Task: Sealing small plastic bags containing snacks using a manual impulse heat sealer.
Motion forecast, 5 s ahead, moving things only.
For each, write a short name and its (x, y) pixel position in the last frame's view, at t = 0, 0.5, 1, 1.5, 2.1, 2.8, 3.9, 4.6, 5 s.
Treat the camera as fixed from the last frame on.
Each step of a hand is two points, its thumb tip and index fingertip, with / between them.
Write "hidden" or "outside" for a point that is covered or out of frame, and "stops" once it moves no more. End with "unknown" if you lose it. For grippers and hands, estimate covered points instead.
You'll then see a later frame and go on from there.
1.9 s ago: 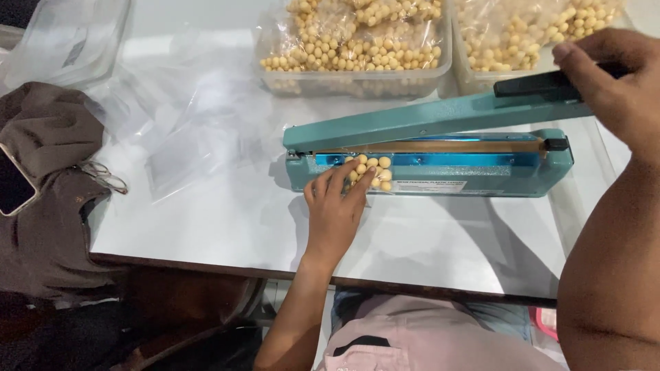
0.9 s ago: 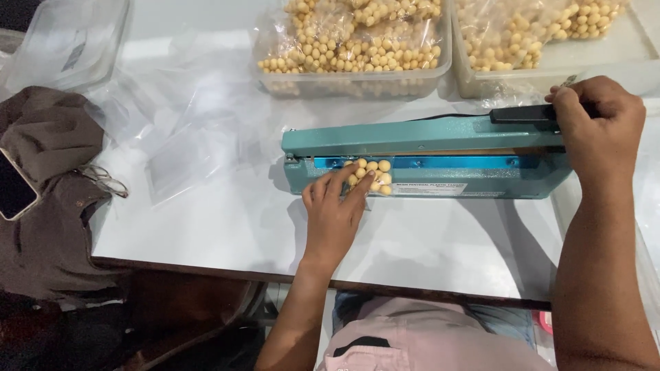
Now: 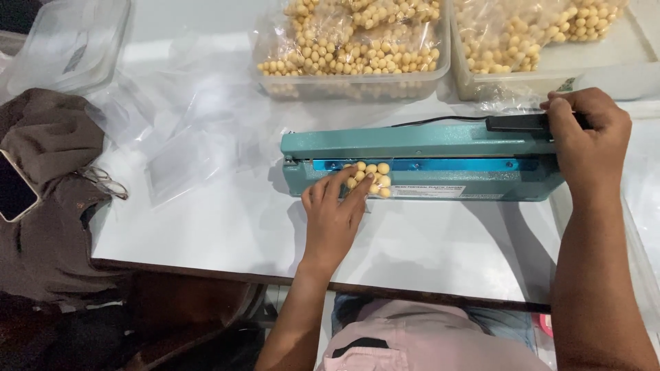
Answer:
teal heat sealer arm with black handle: (438, 139) (438, 139) (441, 140) (434, 138) (431, 139) (432, 140) (433, 141) (438, 134) (453, 124)
left hand: (358, 197)/(372, 178) (449, 205)/(453, 181) (637, 157)/(618, 90) (617, 164)/(612, 97) (610, 164)/(603, 103) (608, 163)/(597, 106) (613, 162)/(604, 104) (626, 159)/(621, 94) (537, 216)/(550, 175)
right hand: (562, 105)/(545, 109) (567, 104)/(547, 113) (570, 103)/(563, 120) (574, 106)/(556, 106) (573, 103)/(550, 107) (567, 106)/(548, 109) (562, 108)/(551, 106) (584, 89)/(574, 102) (606, 64)/(575, 81)

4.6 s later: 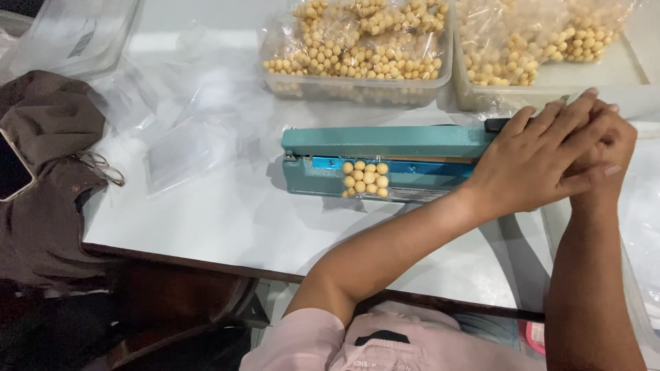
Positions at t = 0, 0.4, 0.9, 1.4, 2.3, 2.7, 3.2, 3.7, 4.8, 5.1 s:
teal heat sealer arm with black handle: (436, 140) (451, 130) (467, 117) (466, 108) stops
small clear bag of round snacks: (365, 178) (365, 178) (354, 214) (372, 223) (441, 225) (437, 224) (432, 218) (335, 132) (303, 14) (292, 24)
left hand: (613, 173)/(611, 111) (527, 222)/(540, 183) (354, 219)/(329, 211) (381, 238)/(359, 214) (435, 200)/(436, 200) (434, 197)/(440, 198) (419, 189)/(430, 191) (312, 82)/(320, 92) outside outside
right hand: (577, 106)/(567, 119) (598, 83)/(569, 97) (617, 52)/(592, 72) (650, 177)/(648, 165) (471, 206)/(464, 202) (463, 208)/(459, 201) (477, 202)/(476, 202) (432, 245)/(418, 242) (425, 235)/(412, 236) (428, 235)/(414, 233)

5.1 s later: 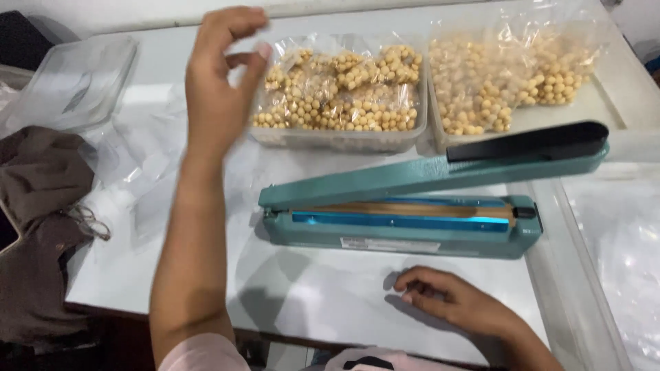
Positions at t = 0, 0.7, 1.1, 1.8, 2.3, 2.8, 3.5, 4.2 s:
small clear bag of round snacks: (557, 87) (557, 87) (557, 87) (555, 75) (627, 60) (637, 235) (379, 275) (359, 264)
left hand: (265, 49)/(268, 30) (446, 357)/(456, 342) (448, 357)/(455, 335) unknown
right hand: (408, 296)/(395, 292) (595, 348)/(563, 320) (604, 100)/(604, 92) (577, 61)/(585, 59) outside (659, 201)/(644, 222) (397, 266)/(399, 247) (386, 240)/(383, 247)

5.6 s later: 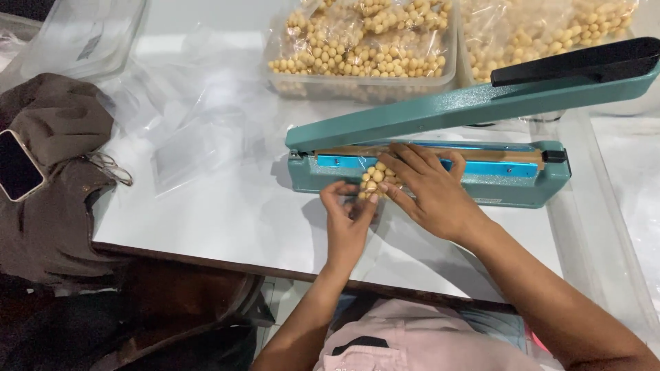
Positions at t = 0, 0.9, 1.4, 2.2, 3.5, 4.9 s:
teal heat sealer arm with black handle: (474, 101) (474, 101) (474, 101) (477, 100) (444, 138) (439, 140)
small clear bag of round snacks: (378, 179) (362, 172) (361, 172) (367, 174) stops
left hand: (374, 196)/(344, 182) (345, 183)/(340, 182) stops
right hand: (384, 188)/(382, 161) (354, 183)/(366, 149) (355, 177)/(365, 151) outside (535, 95)/(537, 103) (535, 103)/(540, 125)

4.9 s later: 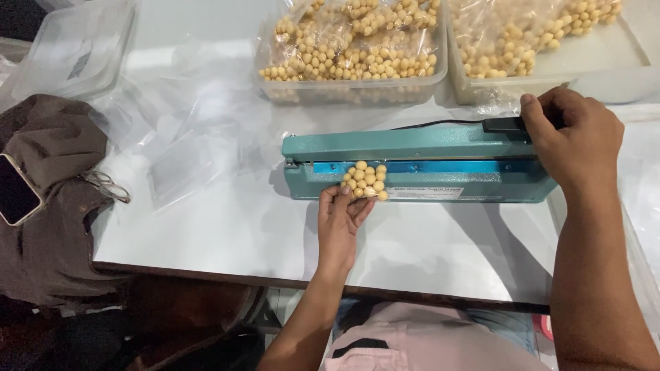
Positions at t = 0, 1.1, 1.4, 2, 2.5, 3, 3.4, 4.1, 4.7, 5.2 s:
left hand: (346, 189)/(345, 190) (605, 166)/(586, 107) (597, 165)/(585, 103) (583, 167)/(572, 114) (582, 168)/(573, 113) (583, 167)/(573, 114) (584, 169)/(574, 114) (586, 168)/(575, 114) (489, 211)/(469, 172) (355, 191)/(356, 194)
right hand: (529, 99)/(536, 122) (545, 116)/(546, 138) (554, 120)/(553, 143) (550, 117)/(544, 141) (547, 116)/(541, 141) (546, 113)/(540, 137) (549, 117)/(537, 134) (551, 116)/(545, 142) (547, 108)/(540, 130) (550, 110)/(543, 135)

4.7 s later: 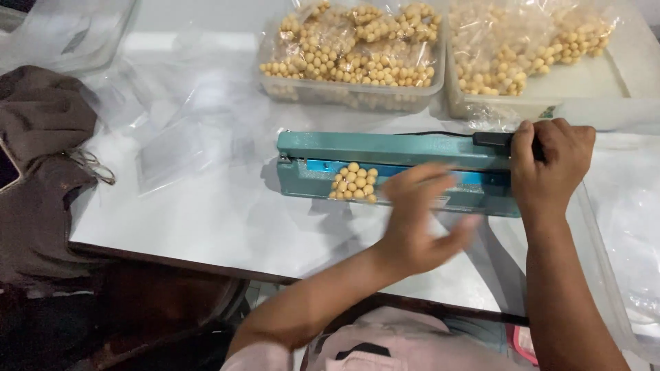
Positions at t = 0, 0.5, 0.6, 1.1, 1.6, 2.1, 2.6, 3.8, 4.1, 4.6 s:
teal heat sealer arm with black handle: (428, 149) (427, 152) (427, 152) (428, 150) (448, 129) (460, 117) stops
small clear bag of round snacks: (354, 182) (354, 185) (353, 184) (354, 183) (357, 182) (393, 213) (426, 222) (433, 221) (398, 202) outside
left hand: (468, 215)/(453, 177) (343, 190)/(344, 193) (347, 187)/(347, 187) (350, 184)/(361, 184) (356, 186)/(365, 184) (394, 228)/(390, 209) (423, 246)/(418, 213) (433, 243)/(425, 220) (393, 224)/(387, 195) (308, 3)/(299, 5)
right hand: (529, 126)/(522, 146) (532, 128)/(524, 151) (532, 129)/(525, 154) (533, 127)/(524, 151) (554, 78)/(545, 100) (599, 127)/(581, 131) (463, 210)/(454, 198) (444, 207)/(439, 206) (451, 237)/(445, 195) (412, 264)/(398, 258)

